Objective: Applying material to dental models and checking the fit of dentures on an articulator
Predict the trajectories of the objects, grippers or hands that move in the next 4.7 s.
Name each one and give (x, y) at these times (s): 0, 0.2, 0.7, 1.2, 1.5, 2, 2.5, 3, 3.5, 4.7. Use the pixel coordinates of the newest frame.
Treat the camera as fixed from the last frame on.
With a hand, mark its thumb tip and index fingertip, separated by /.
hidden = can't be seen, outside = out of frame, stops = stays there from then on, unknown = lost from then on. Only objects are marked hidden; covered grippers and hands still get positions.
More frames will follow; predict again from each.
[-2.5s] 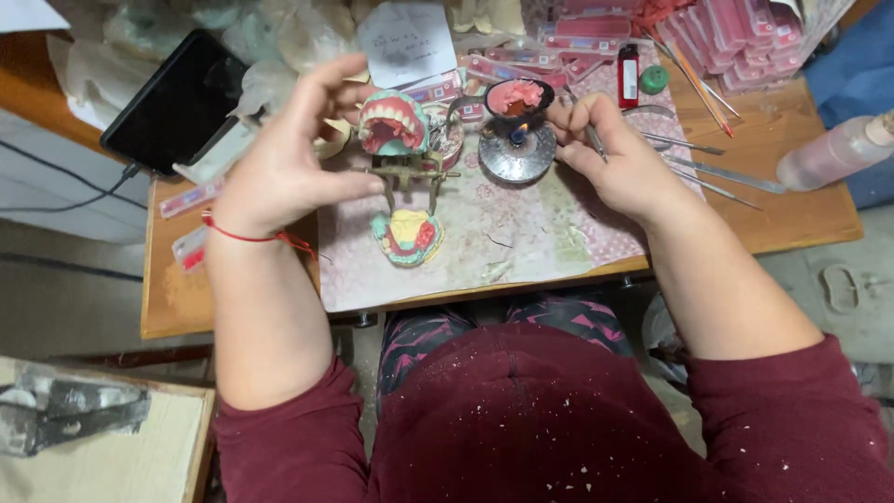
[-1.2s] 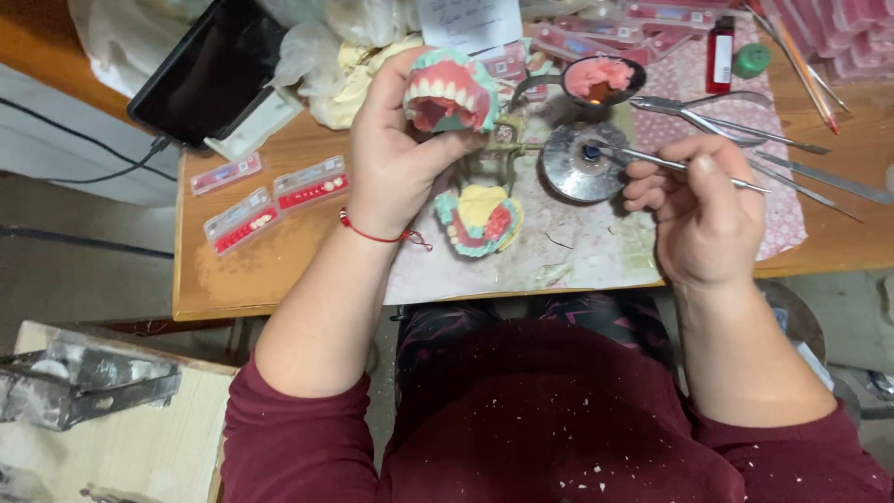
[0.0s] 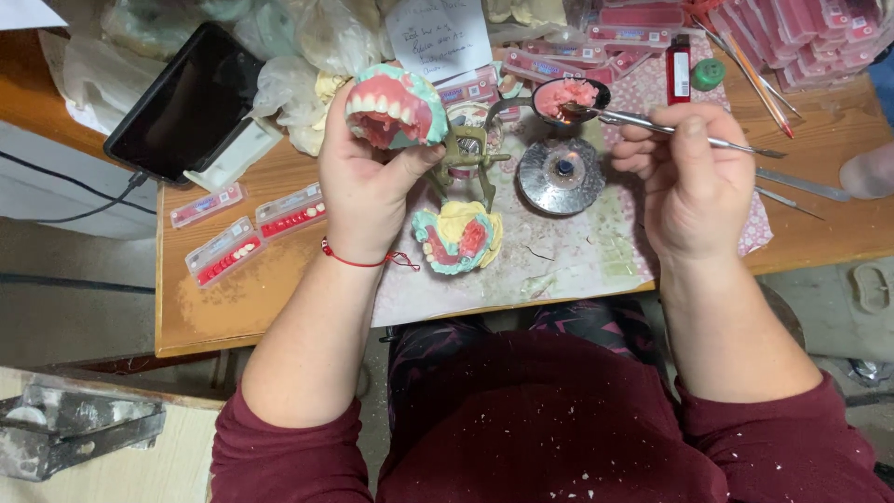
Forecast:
metal wax carving tool: (673, 133) (645, 178) (551, 265) (561, 271) (669, 135) (673, 132) (557, 261) (549, 271) (547, 274) (648, 165)
right hand: (688, 117)/(660, 118) (685, 168)/(649, 169) (565, 276)/(545, 268) (567, 281)/(546, 272) (691, 120)/(664, 123) (678, 116)/(651, 116) (568, 277)/(544, 263) (562, 284)/(538, 275) (557, 287)/(535, 274) (684, 171)/(645, 162)

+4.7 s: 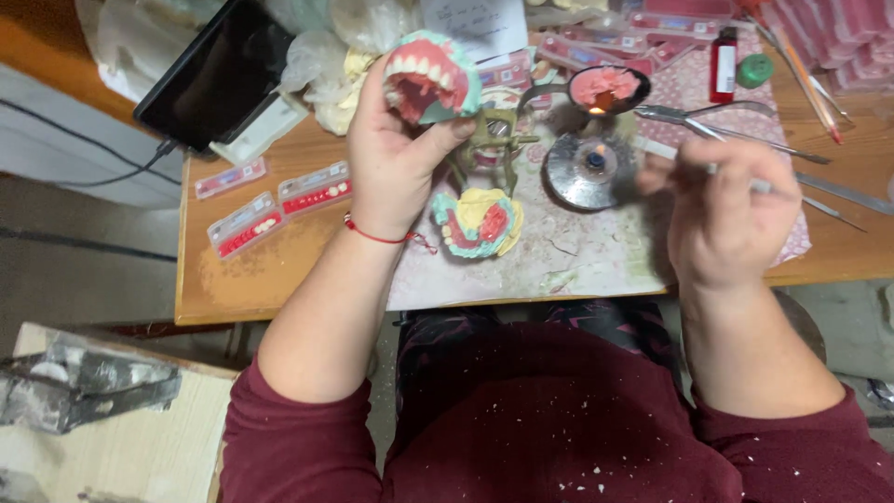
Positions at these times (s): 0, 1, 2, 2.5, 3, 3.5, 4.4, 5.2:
brass articulator with upper and lower denture models: (475, 145) (477, 145) (483, 152) (484, 160) (488, 163) (482, 168) (492, 170) (492, 167)
metal wax carving tool: (691, 161) (578, 261) (728, 148) (748, 153) (685, 183) stops
left hand: (476, 121)/(426, 53) (471, 121)/(412, 45) (482, 126)/(443, 58) (489, 139)/(459, 63) (494, 145)/(472, 71) (493, 148)/(473, 77) (502, 156)/(486, 84) (506, 151)/(489, 81)
right hand: (731, 169)/(688, 157) (590, 278)/(564, 262) (738, 147)/(723, 136) (727, 203)/(734, 139) (692, 185)/(684, 183) (615, 246)/(610, 235) (504, 234)/(487, 224) (484, 253)/(472, 237)

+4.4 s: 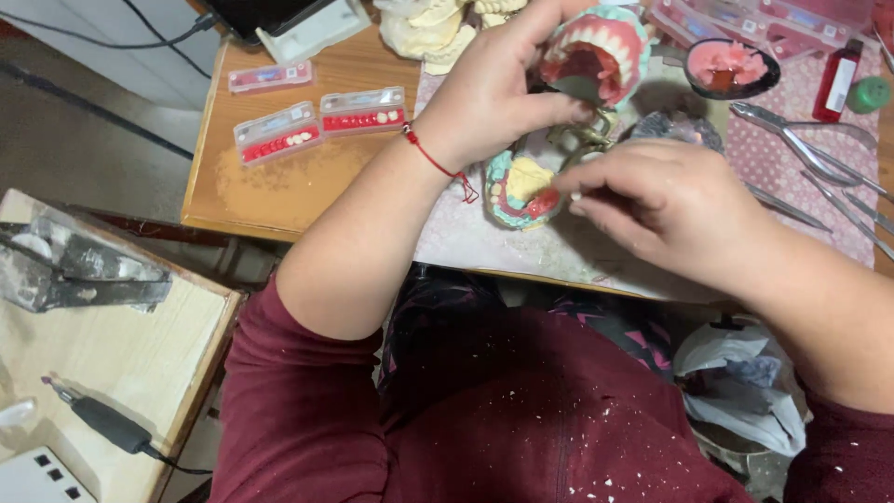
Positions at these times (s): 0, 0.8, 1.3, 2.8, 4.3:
right hand: (573, 205)/(558, 189) (536, 222)/(529, 202) (534, 220)/(521, 204) stops

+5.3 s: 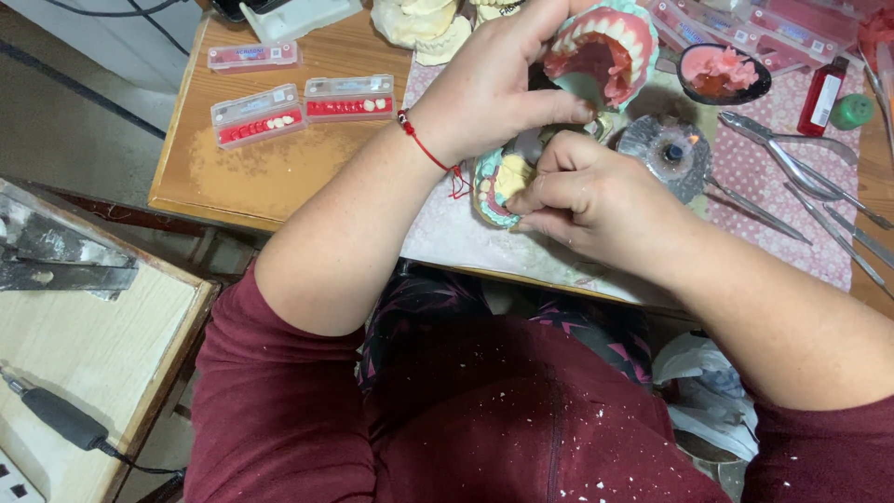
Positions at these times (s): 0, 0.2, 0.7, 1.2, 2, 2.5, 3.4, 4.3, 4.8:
brass articulator with upper and lower denture models: (576, 126) (575, 123) (559, 123) (564, 103) (559, 178) (561, 199) (510, 166) (515, 161) (507, 172)
metal wax carving tool: (754, 211) (754, 211) (754, 211) (754, 211) (754, 211) (754, 211) (754, 211) (751, 208) (790, 219)
left hand: (585, 113)/(604, 10) (584, 114)/(607, 5) (588, 100)/outside (580, 58)/outside (526, 136)/(553, 63) (532, 200)/(553, 124) (458, 28)/(509, 54) (532, 130)/(507, 30) (542, 130)/(515, 43)
right hand: (517, 224)/(514, 205) (520, 223)/(514, 205) (556, 270)/(589, 128) (515, 270)/(570, 180) (528, 272)/(579, 203) (537, 279)/(585, 210) (508, 305)/(529, 228) (751, 216)/(761, 218) (746, 219)/(799, 201)

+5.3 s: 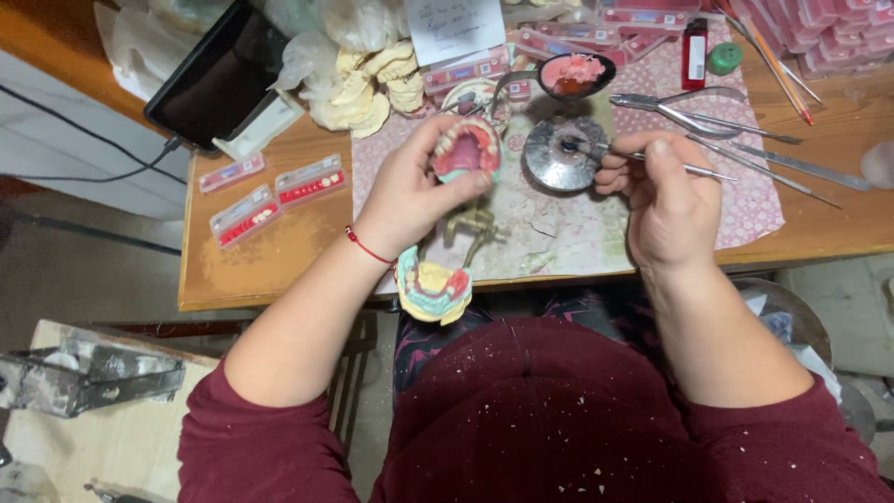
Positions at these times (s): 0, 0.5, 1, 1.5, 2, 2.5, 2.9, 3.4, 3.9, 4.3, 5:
metal wax carving tool: (648, 158) (648, 155) (605, 199) (591, 212) (592, 213) (591, 226) (561, 250) (595, 228) stops
left hand: (495, 183)/(474, 124) (504, 195)/(505, 146) (503, 192)/(505, 163) (501, 192)/(503, 161) stops
right hand: (656, 142)/(622, 143) (655, 141)/(621, 139) (580, 197)/(600, 191) (559, 202)/(586, 205) (558, 198)/(585, 209) (550, 208)/(585, 220) (520, 218)/(549, 242) (555, 209)/(587, 221) stops

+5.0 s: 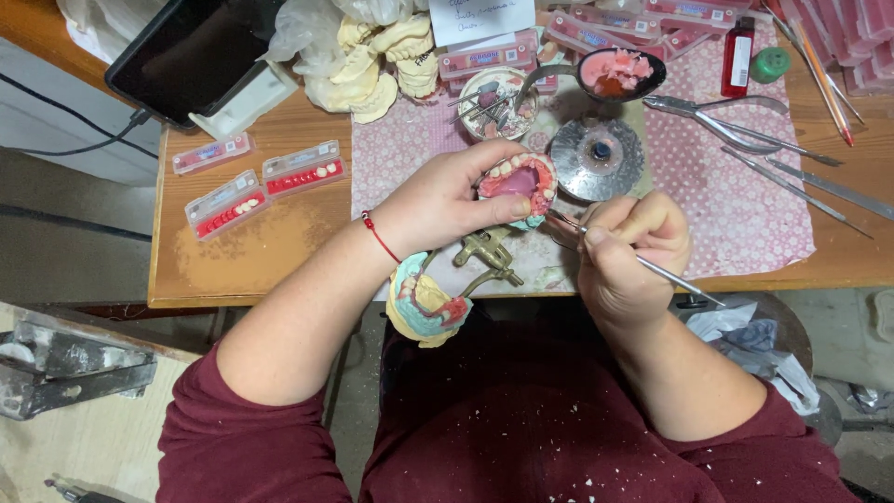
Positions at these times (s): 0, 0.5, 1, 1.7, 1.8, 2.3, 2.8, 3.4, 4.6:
metal wax carving tool: (633, 257) (625, 257) (616, 281) (549, 229) (541, 229) (825, 113) (703, 88) (775, 76) (696, 183)
left hand: (528, 208)/(530, 162) (528, 207)/(531, 161) (515, 208)/(523, 164) (518, 217)/(535, 172) (517, 219)/(536, 167) (511, 215)/(528, 153) (507, 215)/(522, 167) (503, 214)/(518, 168) (507, 238)/(520, 157)
right hand: (581, 231)/(619, 243) (572, 233)/(606, 251) (571, 245)/(599, 258) (524, 212)/(525, 206) (520, 211)/(522, 206) (712, 73)/(792, 81) (639, 48)/(689, 57) (695, 43)/(733, 29) (695, 182)/(719, 156)

